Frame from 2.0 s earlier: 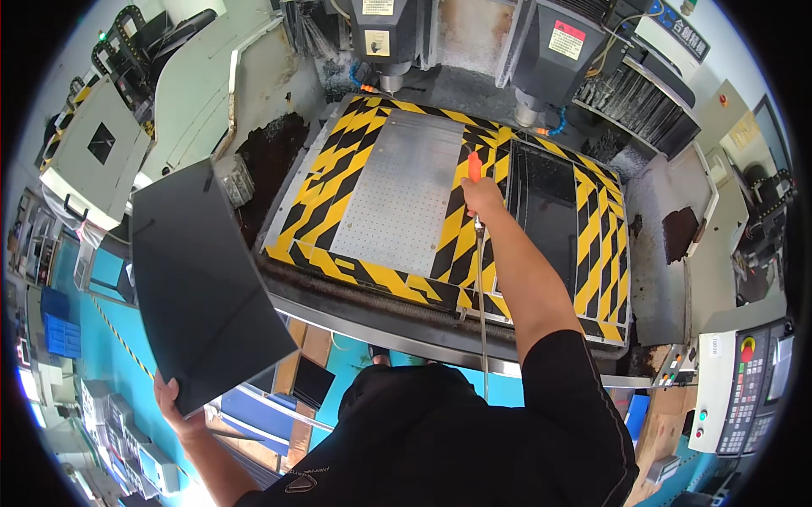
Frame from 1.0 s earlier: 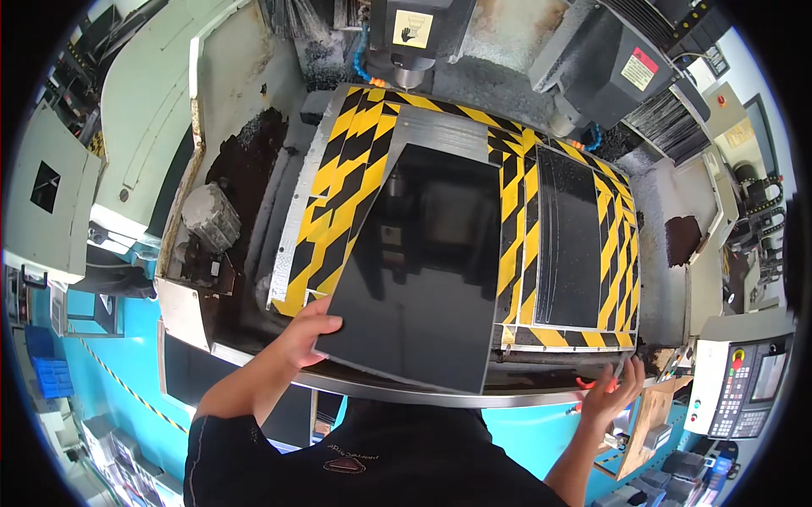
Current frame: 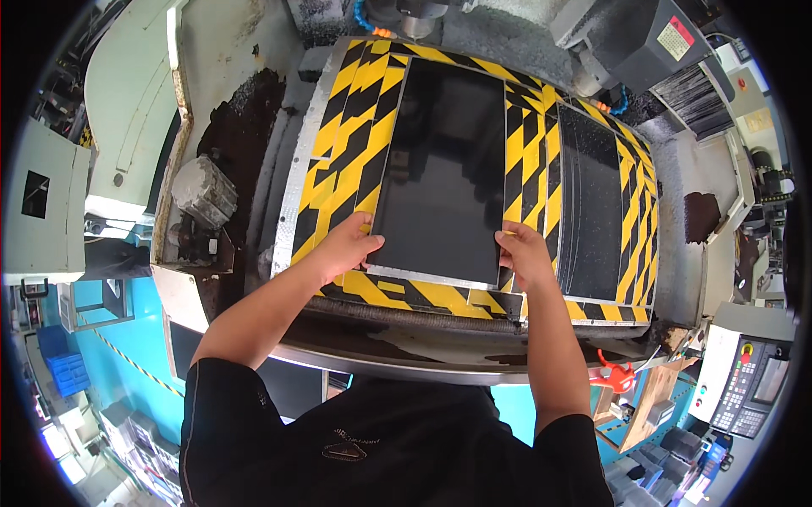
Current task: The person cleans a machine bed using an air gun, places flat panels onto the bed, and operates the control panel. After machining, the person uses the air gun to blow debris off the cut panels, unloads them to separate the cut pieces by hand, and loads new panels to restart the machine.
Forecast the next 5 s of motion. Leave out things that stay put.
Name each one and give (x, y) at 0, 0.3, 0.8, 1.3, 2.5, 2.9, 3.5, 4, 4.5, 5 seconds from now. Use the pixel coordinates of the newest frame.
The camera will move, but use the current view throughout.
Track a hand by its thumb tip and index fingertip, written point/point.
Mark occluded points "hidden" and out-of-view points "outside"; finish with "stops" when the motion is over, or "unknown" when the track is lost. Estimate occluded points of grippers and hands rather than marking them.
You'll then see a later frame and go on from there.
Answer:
glossy black flat panel: (445, 165) (443, 165) (442, 178) (445, 175) (443, 177) (443, 179) (446, 184) (447, 174) stops
left hand: (381, 238)/(376, 227) (376, 243)/(366, 225) (364, 242)/(377, 212) unknown
right hand: (498, 233)/(498, 225) (494, 232)/(495, 226) (496, 231)/(497, 225) (498, 234)/(500, 228) (478, 252)/(506, 224) (477, 251)/(505, 224) (475, 247)/(500, 221) (475, 247)/(499, 220) (476, 247)/(501, 221) (495, 264)/(515, 238)

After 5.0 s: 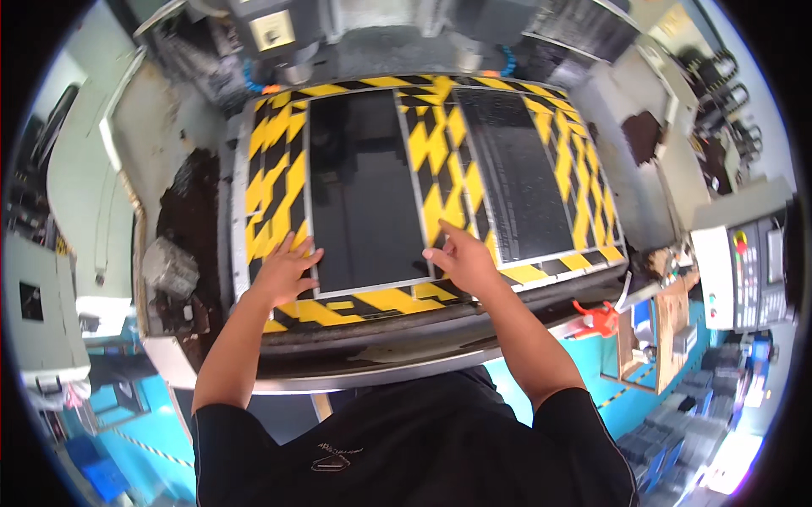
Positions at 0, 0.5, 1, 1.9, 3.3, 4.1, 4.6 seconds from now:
left hand: (314, 284)/(319, 253) (335, 288)/(328, 262) (398, 276)/(373, 249) (411, 346)/(365, 311) (389, 364)/(357, 324) stops
right hand: (429, 255)/(444, 225) (653, 248)/(655, 247) (646, 259)/(668, 255) (650, 255)/(673, 250) (650, 253)/(668, 250) stops

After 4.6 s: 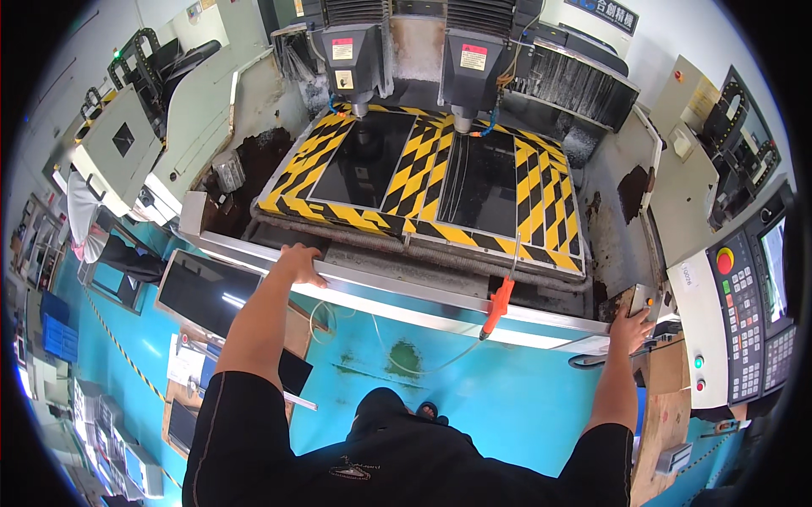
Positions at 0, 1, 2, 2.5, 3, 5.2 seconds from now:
left hand: (324, 287)/(318, 252) (318, 296)/(312, 261) (316, 302)/(310, 266) unknown
right hand: (627, 306)/(651, 308) (624, 315)/(649, 317) (622, 322)/(647, 323) (622, 325)/(646, 325) stops

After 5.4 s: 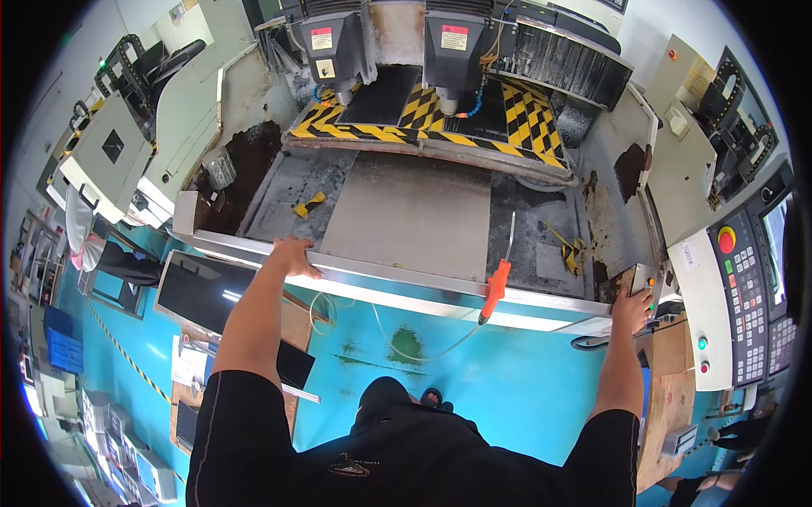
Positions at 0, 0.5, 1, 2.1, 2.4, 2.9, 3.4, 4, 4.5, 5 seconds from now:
left hand: (318, 280)/(312, 245) (318, 280)/(312, 246) (318, 280)/(311, 245) (318, 278)/(313, 243) (319, 276)/(313, 241) (322, 271)/(314, 237) (325, 263)/(317, 229) (331, 250)/(322, 216) stops

